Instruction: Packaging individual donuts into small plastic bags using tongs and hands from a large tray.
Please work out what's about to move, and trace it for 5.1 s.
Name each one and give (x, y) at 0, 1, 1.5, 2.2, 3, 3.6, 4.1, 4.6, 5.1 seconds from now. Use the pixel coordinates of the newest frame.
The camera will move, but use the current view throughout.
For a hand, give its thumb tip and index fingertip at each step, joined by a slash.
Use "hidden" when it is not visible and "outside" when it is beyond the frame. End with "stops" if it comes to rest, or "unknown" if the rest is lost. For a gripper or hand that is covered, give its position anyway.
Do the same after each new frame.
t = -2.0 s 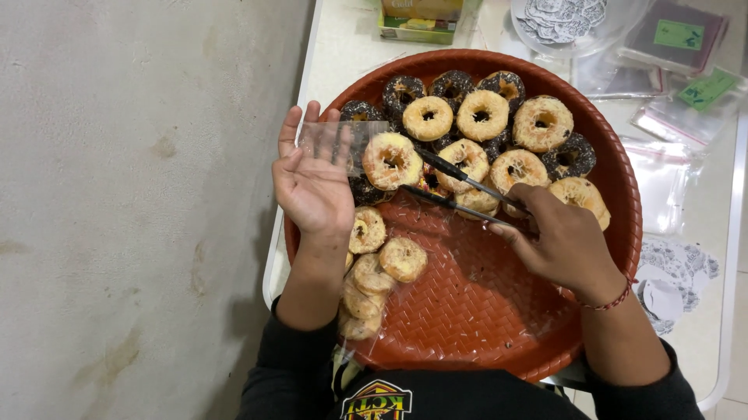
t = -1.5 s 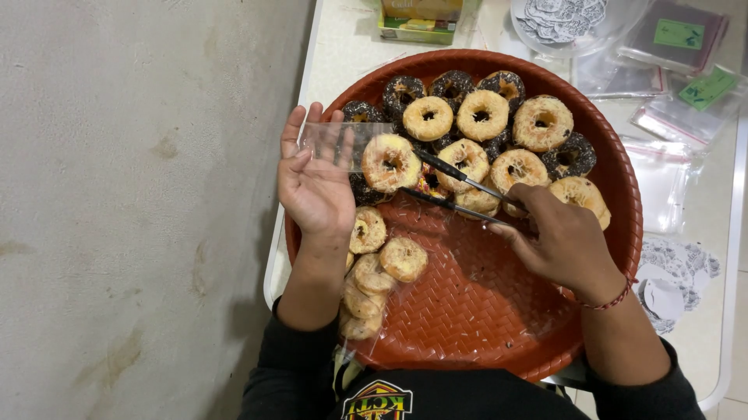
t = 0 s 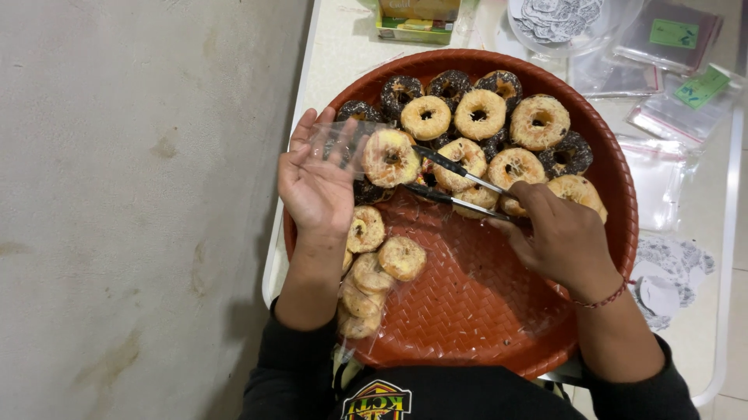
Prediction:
left hand: (306, 147)/(313, 115) (315, 145)/(312, 111) (320, 153)/(303, 98) (324, 158)/(302, 103) (331, 160)/(313, 107) (334, 160)/(316, 108) (331, 159)/(313, 108) (329, 156)/(311, 109) (336, 156)/(321, 105)

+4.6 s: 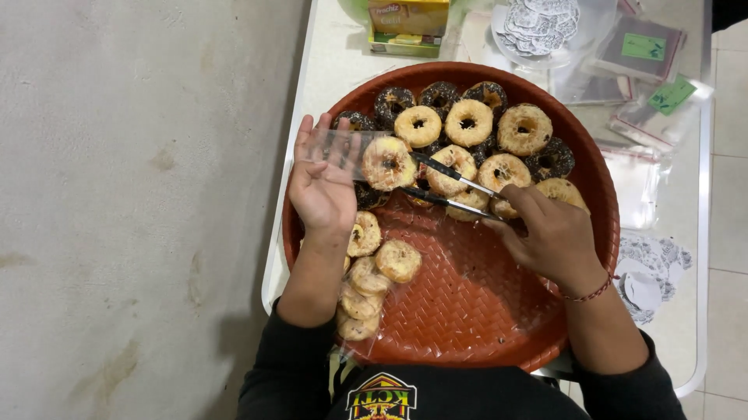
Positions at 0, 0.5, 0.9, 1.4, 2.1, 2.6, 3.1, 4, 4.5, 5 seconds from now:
pale yellow glazed donut: (388, 163) (389, 163) (390, 161) (391, 159) (388, 166) (391, 158) (394, 153) (384, 150) stops
small clear plastic bag: (346, 155) (349, 156) (350, 154) (351, 153) (355, 153) (358, 141) (367, 140) (366, 144) (375, 142) (380, 143)
left hand: (326, 162)/(308, 117) (332, 162)/(317, 114) (333, 163)/(315, 111) (332, 169)/(313, 111) (339, 155)/(328, 116) (361, 149)/(339, 113) (370, 151)/(344, 116) (378, 155)/(344, 127) (384, 156)/(349, 122) (395, 164)/(356, 123)

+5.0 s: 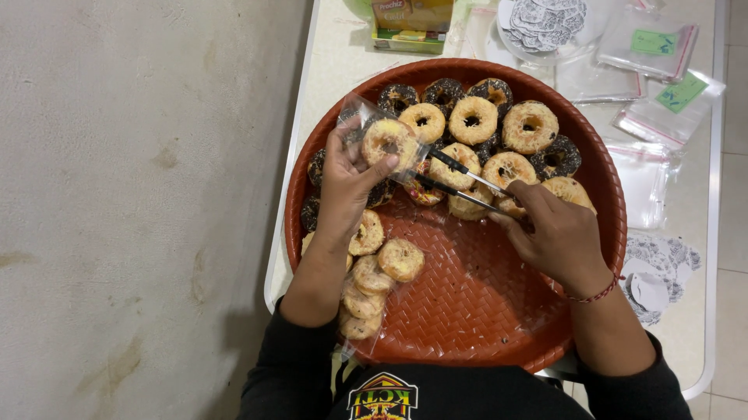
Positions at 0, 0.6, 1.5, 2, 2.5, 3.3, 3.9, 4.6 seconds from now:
left hand: (398, 161)/(359, 120) (389, 158)/(348, 120) (390, 156)/(376, 132) (394, 157)/(376, 134) (376, 146)/(367, 133) (387, 148)/(379, 134) (377, 147)/(367, 131) (381, 149)/(371, 131)

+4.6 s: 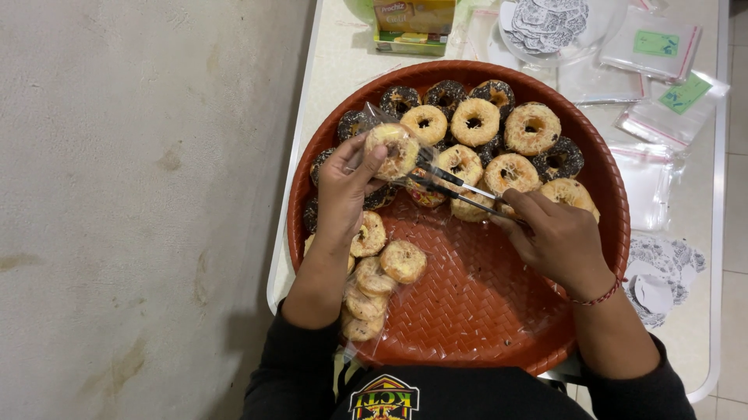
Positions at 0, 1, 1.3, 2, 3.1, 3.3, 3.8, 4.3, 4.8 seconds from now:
metal tongs with black tips: (473, 198) (476, 194) (476, 196) (489, 193) (505, 274) stops
pale yellow glazed donut: (392, 152) (386, 147) (390, 150) (357, 135) (384, 151) (397, 170) (406, 197) (406, 222) (408, 235)
small clear plastic bag: (396, 149) (397, 150) (401, 153) (373, 139) (392, 153) (404, 179) (406, 206) (404, 225) (406, 239)
left hand: (382, 150)/(373, 133) (385, 148)/(375, 134) (379, 149)/(375, 133) (351, 139)/(341, 121) (373, 153)/(363, 135) (379, 154)/(385, 147) (395, 167)/(403, 149) (342, 147)/(357, 139) (339, 149)/(355, 139)
right hand: (499, 218)/(503, 197) (501, 216)/(508, 193) (500, 215)/(507, 195) (504, 223)/(519, 192) (522, 288)/(512, 249) (503, 238)/(503, 208) (433, 209)/(418, 191) (421, 243)/(420, 222) (430, 262)/(421, 240)

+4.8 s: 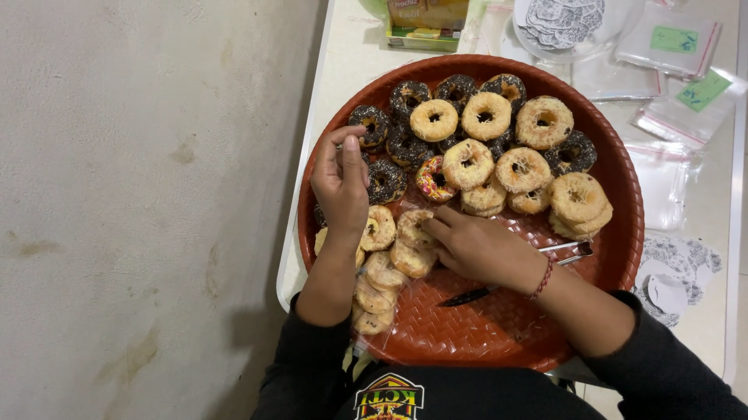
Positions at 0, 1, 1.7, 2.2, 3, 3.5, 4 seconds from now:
small clear plastic bag: hidden hidden (648, 185) (647, 186) (547, 195) (467, 202) (449, 200)
left hand: (351, 141)/(366, 131) (355, 140)/(366, 161) (353, 141)/(371, 153) (353, 141)/(372, 153) (354, 142)/(371, 153) (441, 216)/(432, 150) (446, 203)/(450, 176)
right hand: (439, 257)/(430, 235) (662, 134)/(653, 125) (647, 157)/(639, 156) (645, 155)/(648, 162) unknown

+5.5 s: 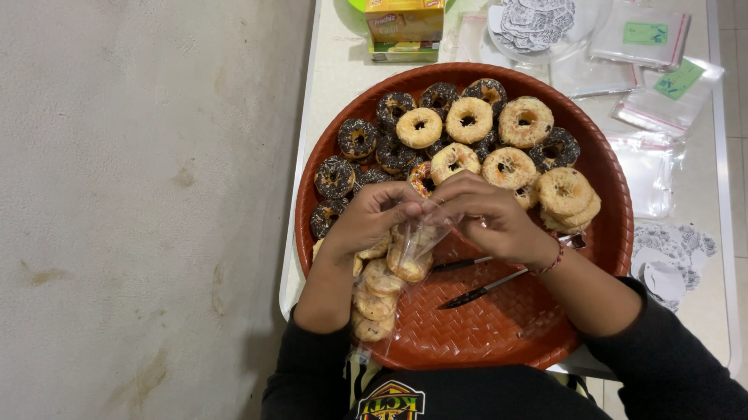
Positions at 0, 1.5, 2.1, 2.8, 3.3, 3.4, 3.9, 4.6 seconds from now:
small clear plastic bag: (421, 233) (420, 204) (409, 186) (408, 173) (445, 181) (440, 186) (429, 195) (387, 176)
left hand: (423, 205)/(428, 211) (440, 238)/(444, 175) (435, 204)/(451, 184) (445, 222)/(460, 203) (398, 187)/(373, 128) (398, 190)/(387, 129) (399, 194)/(413, 142) (349, 157)/(366, 137)
right hand: (457, 222)/(430, 221) (419, 214)/(421, 198) (415, 224)/(416, 202) (414, 229)/(425, 220) (426, 218)/(422, 169) (422, 223)/(415, 173) (419, 239)/(403, 185) (423, 230)/(407, 205)

